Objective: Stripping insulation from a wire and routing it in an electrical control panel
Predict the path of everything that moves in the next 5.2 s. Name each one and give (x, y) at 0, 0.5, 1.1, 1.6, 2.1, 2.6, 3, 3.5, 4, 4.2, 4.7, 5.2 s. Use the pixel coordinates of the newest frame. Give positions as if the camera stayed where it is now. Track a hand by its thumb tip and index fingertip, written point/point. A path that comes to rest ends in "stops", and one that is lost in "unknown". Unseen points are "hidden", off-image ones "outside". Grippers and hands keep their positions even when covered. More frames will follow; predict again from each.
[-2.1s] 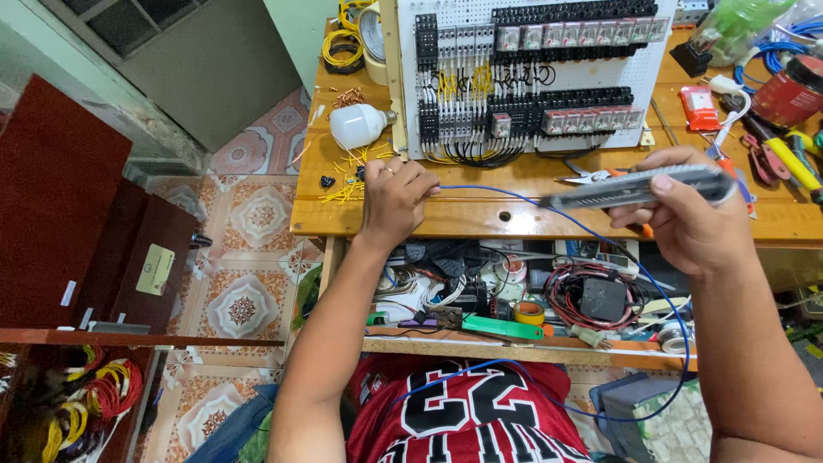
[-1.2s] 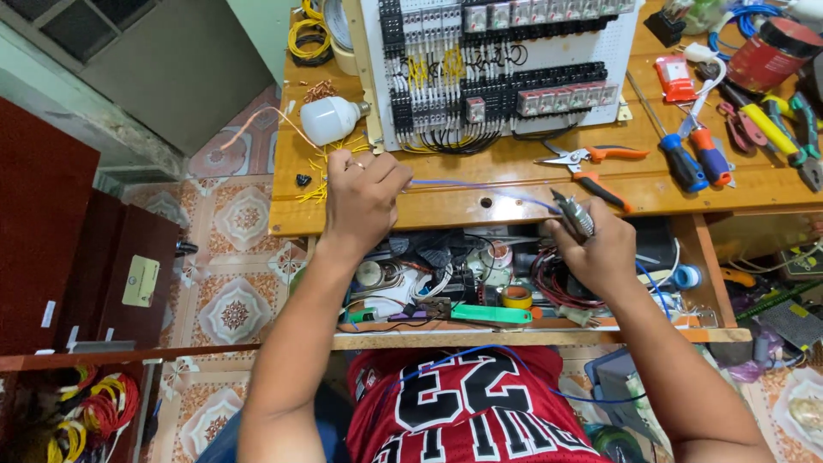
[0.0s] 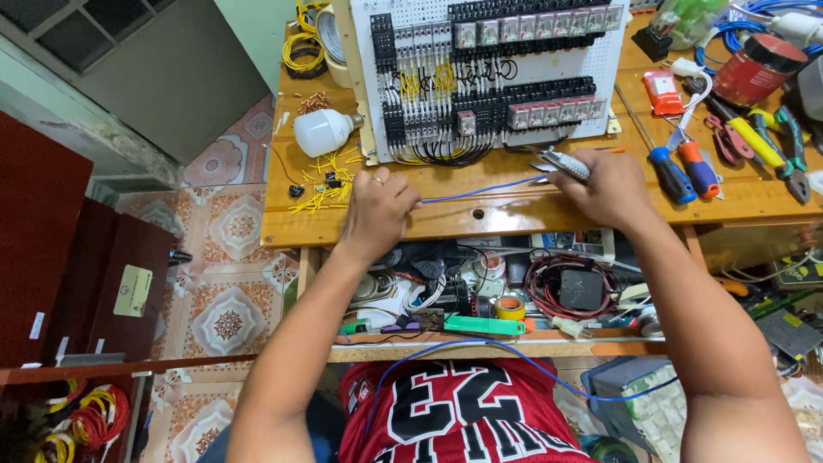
silver utility knife: (563, 163) (549, 183) (564, 164) (596, 154) (518, 173) (507, 198) (516, 209) stops
long blue wire: (482, 190) (477, 195) (481, 195) (478, 211) (476, 211) (461, 228) (429, 278) (436, 296) (439, 312) (447, 316) (445, 312) (442, 271)
orange-handled snips: (550, 172) (566, 151) (552, 167) (582, 165) (613, 162) stops
left hand: (423, 197)/(411, 202) (415, 199)/(406, 202) (415, 200)/(409, 201) (413, 200)/(406, 200) (410, 200)/(405, 198) (411, 232)/(404, 228) (408, 286)/(406, 285) (414, 299)/(398, 297) (412, 309)/(389, 318) (410, 327)/(381, 348) (387, 311)/(353, 328) (365, 259)/(371, 250)
right hand: (553, 180)/(575, 180) (541, 193)/(552, 187) (552, 185)/(567, 174) (594, 172)/(611, 165) (519, 189)/(524, 164) (478, 196)/(464, 195) (409, 273)/(393, 277) (404, 294)/(386, 293) (424, 294)/(427, 293) (454, 298)/(447, 296) (505, 318)/(459, 303) (521, 284)/(487, 276)

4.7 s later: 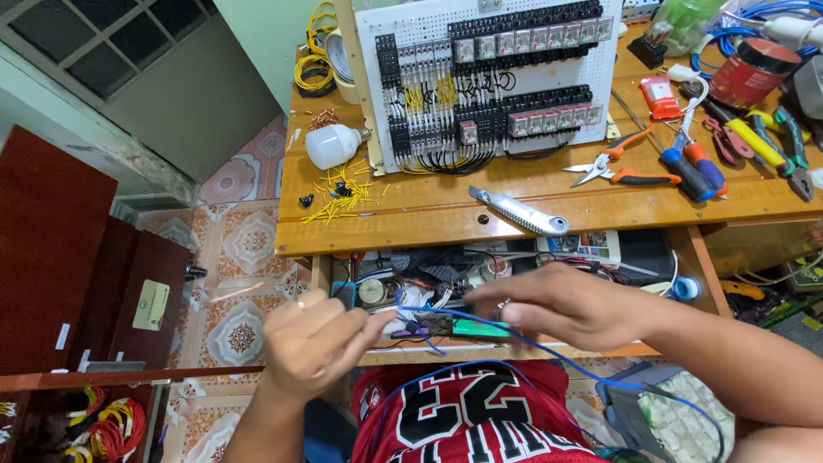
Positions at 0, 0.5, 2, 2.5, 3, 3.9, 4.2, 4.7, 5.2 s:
silver utility knife: (519, 212) (519, 212) (519, 212) (519, 212) (519, 212) (500, 208) (509, 212) (528, 222) (545, 220)
long blue wire: (450, 313) (447, 275) (464, 248) (444, 267) (475, 204) (462, 198) (461, 202) (460, 200) (468, 206)
left hand: (395, 313)/(363, 330) (373, 265)/(379, 256) (401, 272)/(384, 273) (374, 234)/(358, 239) (423, 214)/(413, 212) (424, 210)/(414, 209) stops
right hand: (508, 317)/(464, 305) (524, 286)/(491, 279) (545, 229)/(537, 221) (529, 288)/(530, 297) (534, 190)/(534, 188) (503, 227)/(503, 203) (526, 236)/(517, 207) (554, 244)/(535, 211) (569, 236)/(538, 201)

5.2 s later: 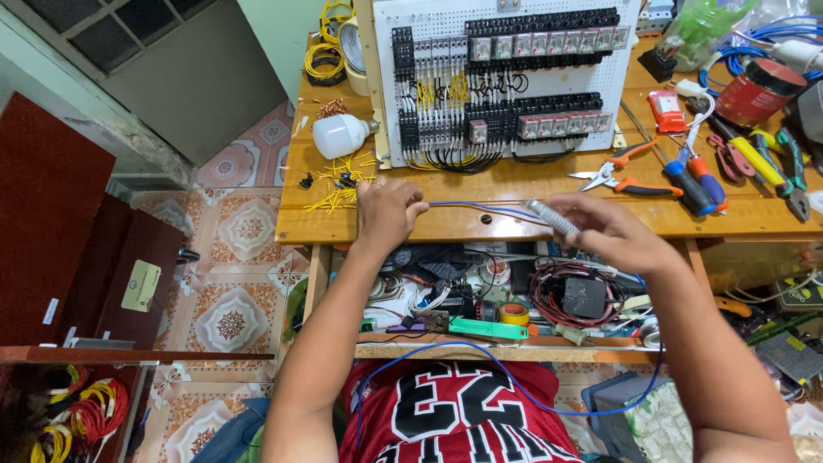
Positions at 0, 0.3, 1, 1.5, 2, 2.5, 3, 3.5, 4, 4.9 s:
silver utility knife: (556, 221) (564, 199) (556, 179) (501, 188) (491, 175) (481, 187) (495, 193) stops
long blue wire: (473, 205) (478, 202) (479, 203) (456, 198) (475, 217) (459, 214) (444, 208) (444, 215) (458, 220) (471, 210)
left hand: (425, 207)/(419, 200) (425, 204)/(422, 200) (417, 205)/(421, 208) (417, 207)/(416, 203) (415, 209)/(414, 210) (414, 211)/(414, 210) (413, 210)/(413, 209) (413, 212)/(412, 212) (429, 223)/(425, 224) (427, 208)/(430, 213)
right hand: (574, 240)/(545, 204) (551, 202)/(535, 186) (546, 193)/(550, 205) (505, 212)/(500, 189) (488, 191)/(488, 161) (479, 199)/(486, 182) (477, 214)/(481, 207) (496, 222)/(479, 212) (508, 219)/(496, 213) (519, 216)/(511, 209)

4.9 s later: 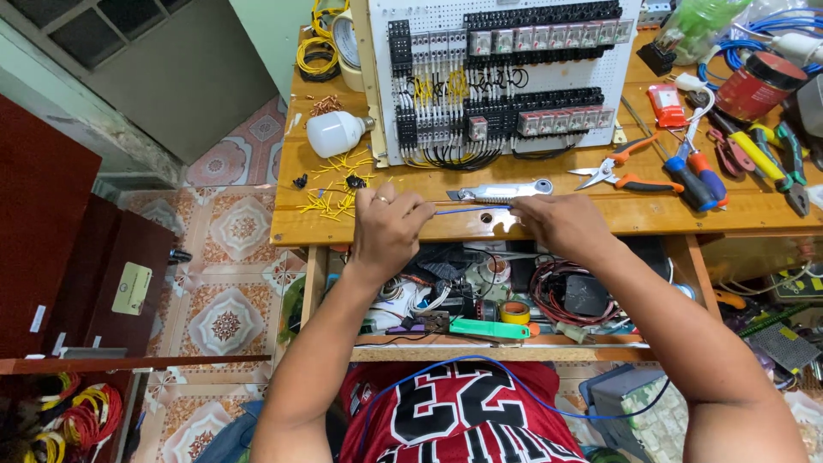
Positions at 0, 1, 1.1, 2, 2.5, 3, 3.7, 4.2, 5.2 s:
silver utility knife: (502, 192) (494, 192) (494, 192) (457, 205) (448, 195) (432, 200) (420, 202) (412, 201) (496, 197)
long blue wire: (471, 208) (456, 209) (456, 209) (425, 205) (424, 204) (423, 204) (417, 205) stops
left hand: (427, 207)/(429, 213) (400, 210)/(400, 209) (405, 209)/(405, 208) (414, 206)/(409, 203) (408, 209)/(406, 207) stops
right hand: (520, 214)/(511, 207) (516, 203)/(519, 193) (508, 202)/(510, 185) (453, 216)/(440, 191) (452, 205)/(455, 193) (440, 207)/(431, 194) (431, 207)/(432, 201) (427, 204)/(426, 199) (433, 208)/(434, 209)

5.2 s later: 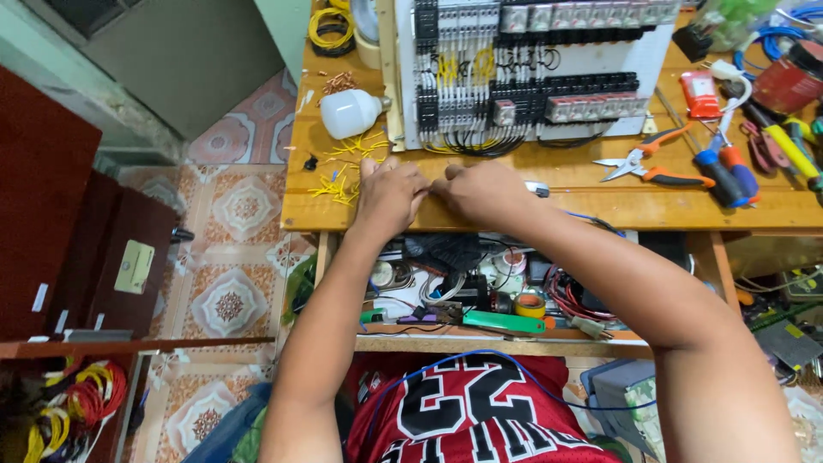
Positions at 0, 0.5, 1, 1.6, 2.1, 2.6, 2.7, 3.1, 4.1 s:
silver utility knife: (527, 190) (531, 193) (537, 191) (540, 190) (546, 190) (566, 189) (568, 193) (564, 194) (550, 194)
long blue wire: (431, 189) (432, 190) (433, 193) (435, 193) (437, 193) stops
right hand: (453, 197)/(453, 198) (451, 199)/(450, 196) (455, 198)/(452, 193) (460, 197)/(457, 194) (464, 198)/(464, 197) (478, 197)/(477, 194) (478, 197)/(478, 194) (475, 195)/(476, 196) (469, 200)/(461, 193)

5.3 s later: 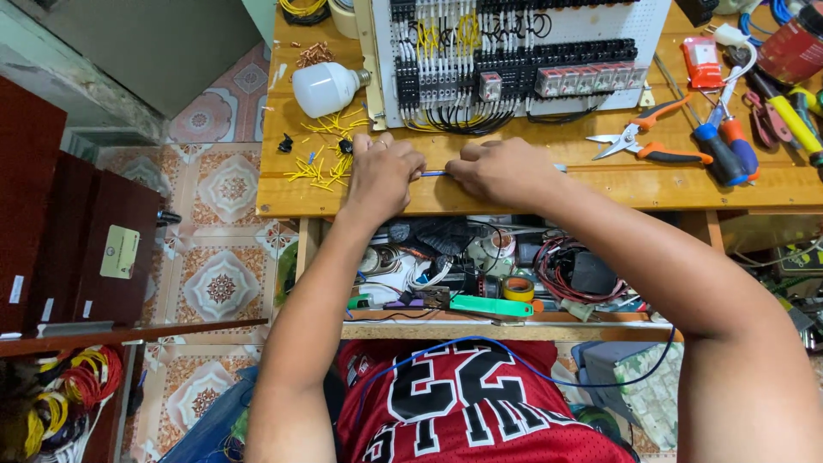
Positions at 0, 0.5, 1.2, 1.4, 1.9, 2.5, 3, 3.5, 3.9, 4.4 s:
silver utility knife: (557, 168) (550, 171) (543, 171) (548, 173) (571, 173) (566, 173) (469, 169) (456, 171) (557, 170) (478, 168)
left hand: (420, 172)/(420, 171) (422, 171)/(421, 170) (429, 167)/(432, 171) (427, 168)/(432, 172) (425, 171)/(432, 174) (436, 174)/(436, 174) stops
right hand: (462, 178)/(463, 175) (460, 180)/(452, 171) (462, 183)/(454, 175) (469, 183)/(457, 174) (479, 176)/(479, 174) (471, 176)/(480, 177) (462, 179)/(461, 168) (462, 179)/(465, 172) (460, 180)/(468, 170) (467, 173)/(466, 164)

